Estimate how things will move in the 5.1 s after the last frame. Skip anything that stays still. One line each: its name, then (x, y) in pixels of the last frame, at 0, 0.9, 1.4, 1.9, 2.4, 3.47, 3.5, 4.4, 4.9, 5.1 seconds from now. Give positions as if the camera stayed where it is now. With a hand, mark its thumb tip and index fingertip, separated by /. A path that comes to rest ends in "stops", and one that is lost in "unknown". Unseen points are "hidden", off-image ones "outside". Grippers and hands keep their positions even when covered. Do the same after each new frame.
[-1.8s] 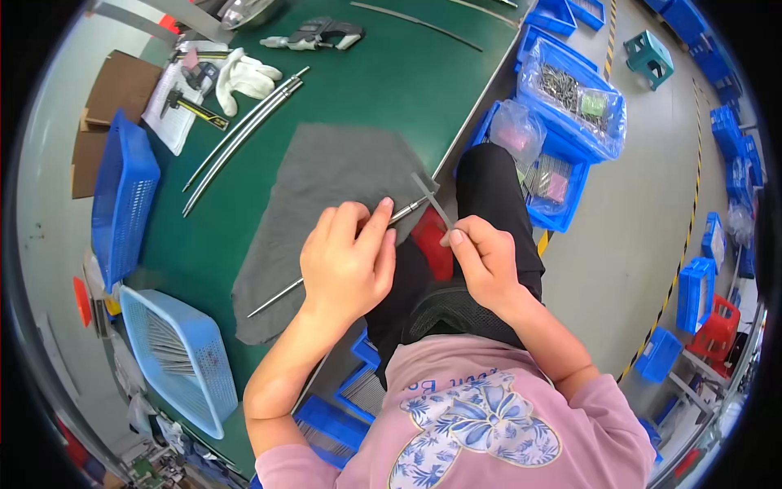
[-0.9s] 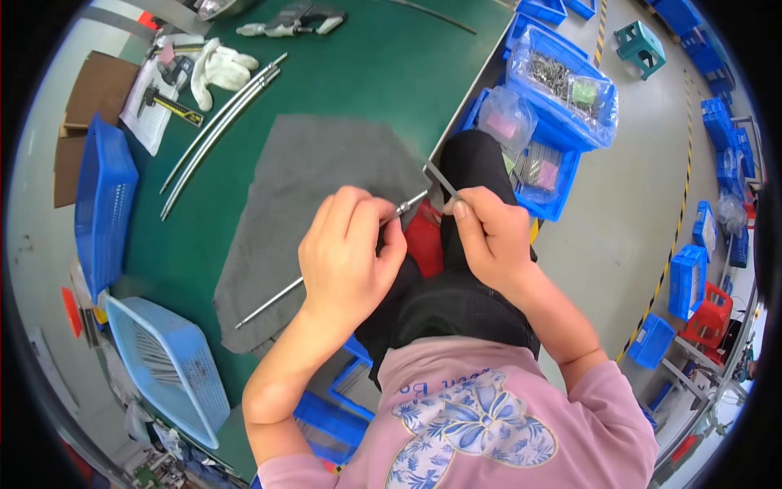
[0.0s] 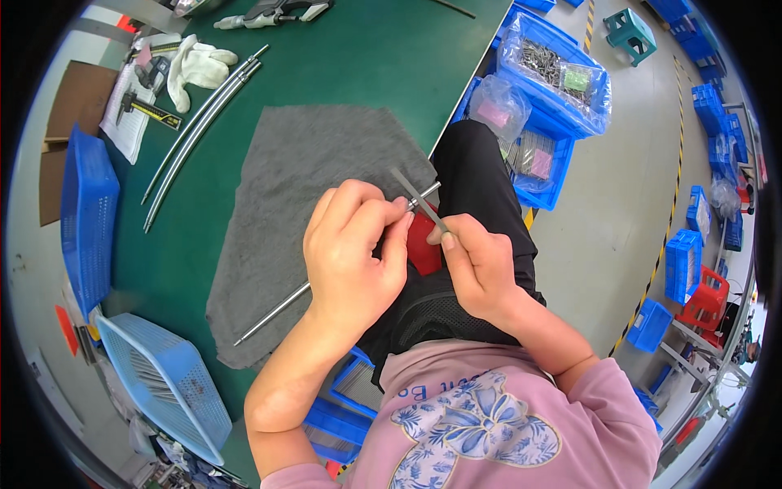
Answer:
flat metal hand file: (425, 208) (425, 204) (419, 196) (419, 201) (432, 211) (422, 200) (418, 191) (409, 202) stops
left hand: (403, 213)/(397, 216) (382, 243)/(351, 166) (412, 227)/(362, 151) (372, 204)/(354, 153) (371, 203)/(356, 155) (372, 204)/(357, 149) (374, 202)/(358, 146) (368, 214)/(358, 152) stops
right hand: (441, 237)/(435, 232) (444, 238)/(435, 205) (447, 243)/(428, 200) (444, 249)/(426, 206) (465, 254)/(438, 215) (465, 254)/(430, 215) (460, 246)/(422, 207) (439, 238)/(423, 210) (428, 229)/(412, 203) (429, 229)/(415, 205)

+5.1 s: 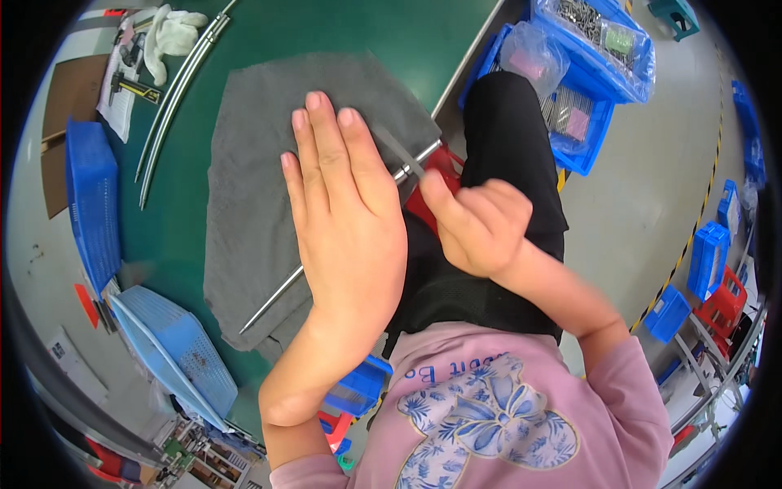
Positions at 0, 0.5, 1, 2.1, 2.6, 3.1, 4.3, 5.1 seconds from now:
flat metal hand file: (413, 165) (402, 154) (405, 157) (434, 198) (435, 199) (440, 204) (472, 223) (468, 214)
left hand: (368, 180)/(349, 111) (368, 180)/(349, 112) (368, 179)/(348, 111) (365, 182)/(345, 112) (366, 181)/(344, 110) (366, 187)/(348, 122) (396, 204)/(340, 102) (385, 203)/(383, 191)
right hand: (445, 198)/(426, 173) (455, 208)/(422, 168) (458, 212)/(416, 176) (453, 211)/(430, 194) (462, 225)/(442, 196) (492, 257)/(455, 204) (488, 243)/(478, 218) (494, 249)/(475, 212)

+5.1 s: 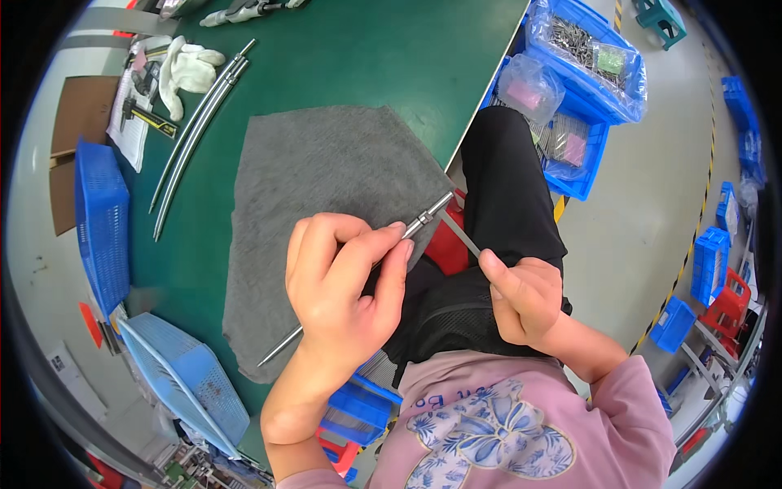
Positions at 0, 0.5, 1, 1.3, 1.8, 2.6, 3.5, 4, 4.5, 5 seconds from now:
flat metal hand file: (473, 248) (478, 243) (475, 244) (459, 243) (449, 224) (439, 201) (461, 222) (456, 219) (442, 211) (455, 222)
left hand: (397, 243)/(395, 233) (396, 248)/(399, 228) (387, 234)/(387, 210) (390, 234)/(395, 217) (420, 247)/(369, 163) (389, 238)/(378, 161) (407, 225)/(398, 231) (397, 222)/(391, 228) stops
right hand: (498, 279)/(480, 248) (500, 279)/(486, 242) (497, 279)/(483, 246) (484, 278)/(469, 247) (479, 263)/(447, 225) (480, 250)/(445, 213) (504, 268)/(471, 231) (494, 267)/(453, 227) (469, 245)/(441, 213) (486, 255)/(462, 225)

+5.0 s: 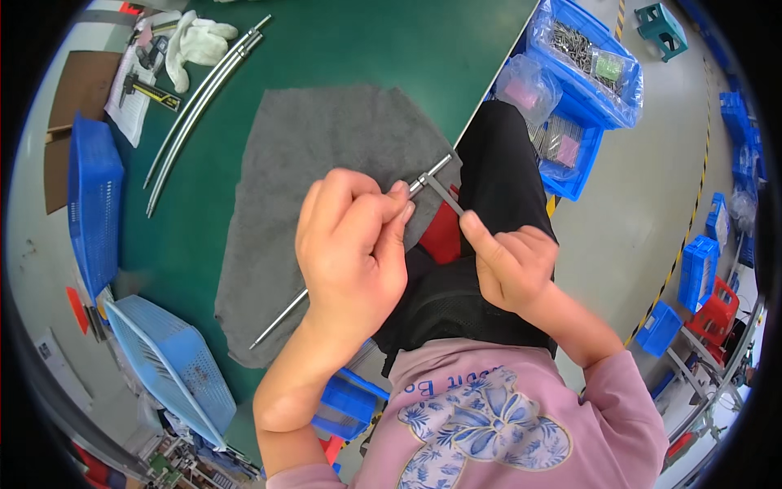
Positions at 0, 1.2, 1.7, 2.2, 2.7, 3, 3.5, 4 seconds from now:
flat metal hand file: (456, 207) (412, 160) (421, 171) (442, 202) (448, 215) (448, 201) (445, 209) (424, 181)
right hand: (484, 242)/(464, 209) (454, 207)/(430, 172) (462, 219)/(431, 185) (477, 240)/(452, 201) (487, 262)/(458, 216) (487, 251)/(458, 208) (482, 261)/(451, 216) (471, 244)/(438, 199)

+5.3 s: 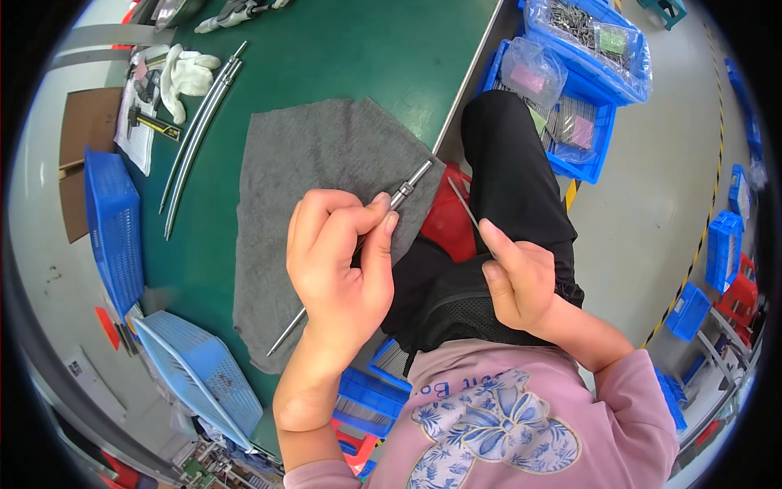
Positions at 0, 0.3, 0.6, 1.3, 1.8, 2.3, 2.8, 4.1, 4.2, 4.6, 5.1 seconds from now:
long steel shaft with collar: (349, 257) (349, 257) (350, 259) (350, 260) (350, 259) (348, 260) (351, 258) (350, 255) (349, 255) (267, 277) (247, 264)
flat metal hand file: (474, 220) (463, 219) (474, 222) (446, 231) (437, 203) (414, 173) (413, 171) (460, 211) (462, 208) (474, 197) (459, 191)
left hand: (389, 213)/(381, 214) (387, 218)/(380, 214) (386, 226)/(378, 219) (390, 223)/(383, 217) (397, 214)/(392, 214) (400, 210)/(391, 217) (399, 211)/(387, 219) (383, 220)/(378, 208) (381, 220)/(379, 201) (290, 247)/(272, 240) (138, 301)/(141, 290)
right hand: (483, 259)/(477, 223) (476, 264)/(467, 222) (485, 264)/(477, 219) (476, 277)/(449, 236) (493, 264)/(442, 212) (468, 231)/(417, 193) (470, 231)/(425, 188) (482, 244)/(464, 215) (485, 241)/(466, 211) (491, 235)/(477, 207) (426, 262)/(419, 227)

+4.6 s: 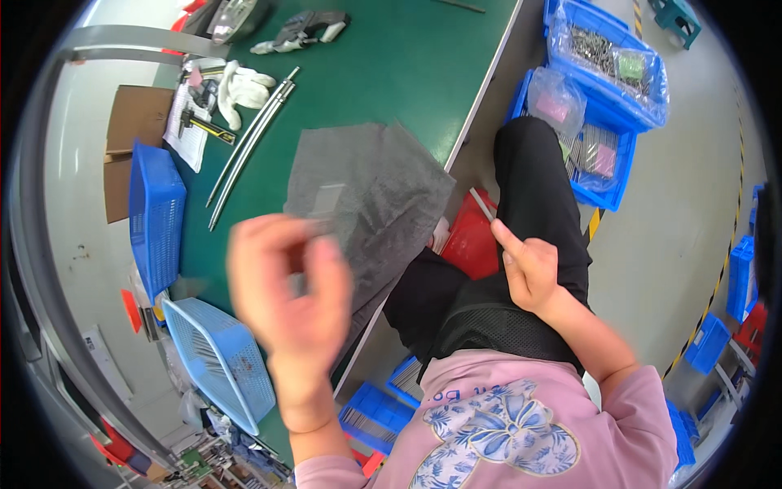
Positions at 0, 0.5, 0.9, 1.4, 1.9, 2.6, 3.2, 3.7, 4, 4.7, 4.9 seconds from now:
long steel shaft with collar: (299, 263) (282, 256) (335, 256) (348, 242) (351, 247) (362, 248) (365, 265) (354, 248) stops
flat metal hand file: (489, 215) (468, 203) (463, 178) (464, 150) (485, 176) (514, 176) (515, 177) (488, 188) (473, 208) (456, 207) (457, 206)
left hand: (322, 240)/(308, 232) (172, 282)/(178, 271) (241, 290)/(248, 281) (307, 311)/(284, 282) (426, 214)/(418, 202) (446, 205)/(438, 200) (454, 226)/(447, 214) (427, 211)/(422, 204) stops
right hand: (504, 252)/(490, 223) (439, 267)/(432, 233) (447, 228)/(439, 208) (447, 196)/(442, 195) (496, 225)/(490, 208) (527, 217)/(517, 197) (521, 212)/(506, 210) (494, 227)/(482, 233) (487, 241)/(470, 240) (474, 250)/(461, 216) (483, 251)/(456, 213)

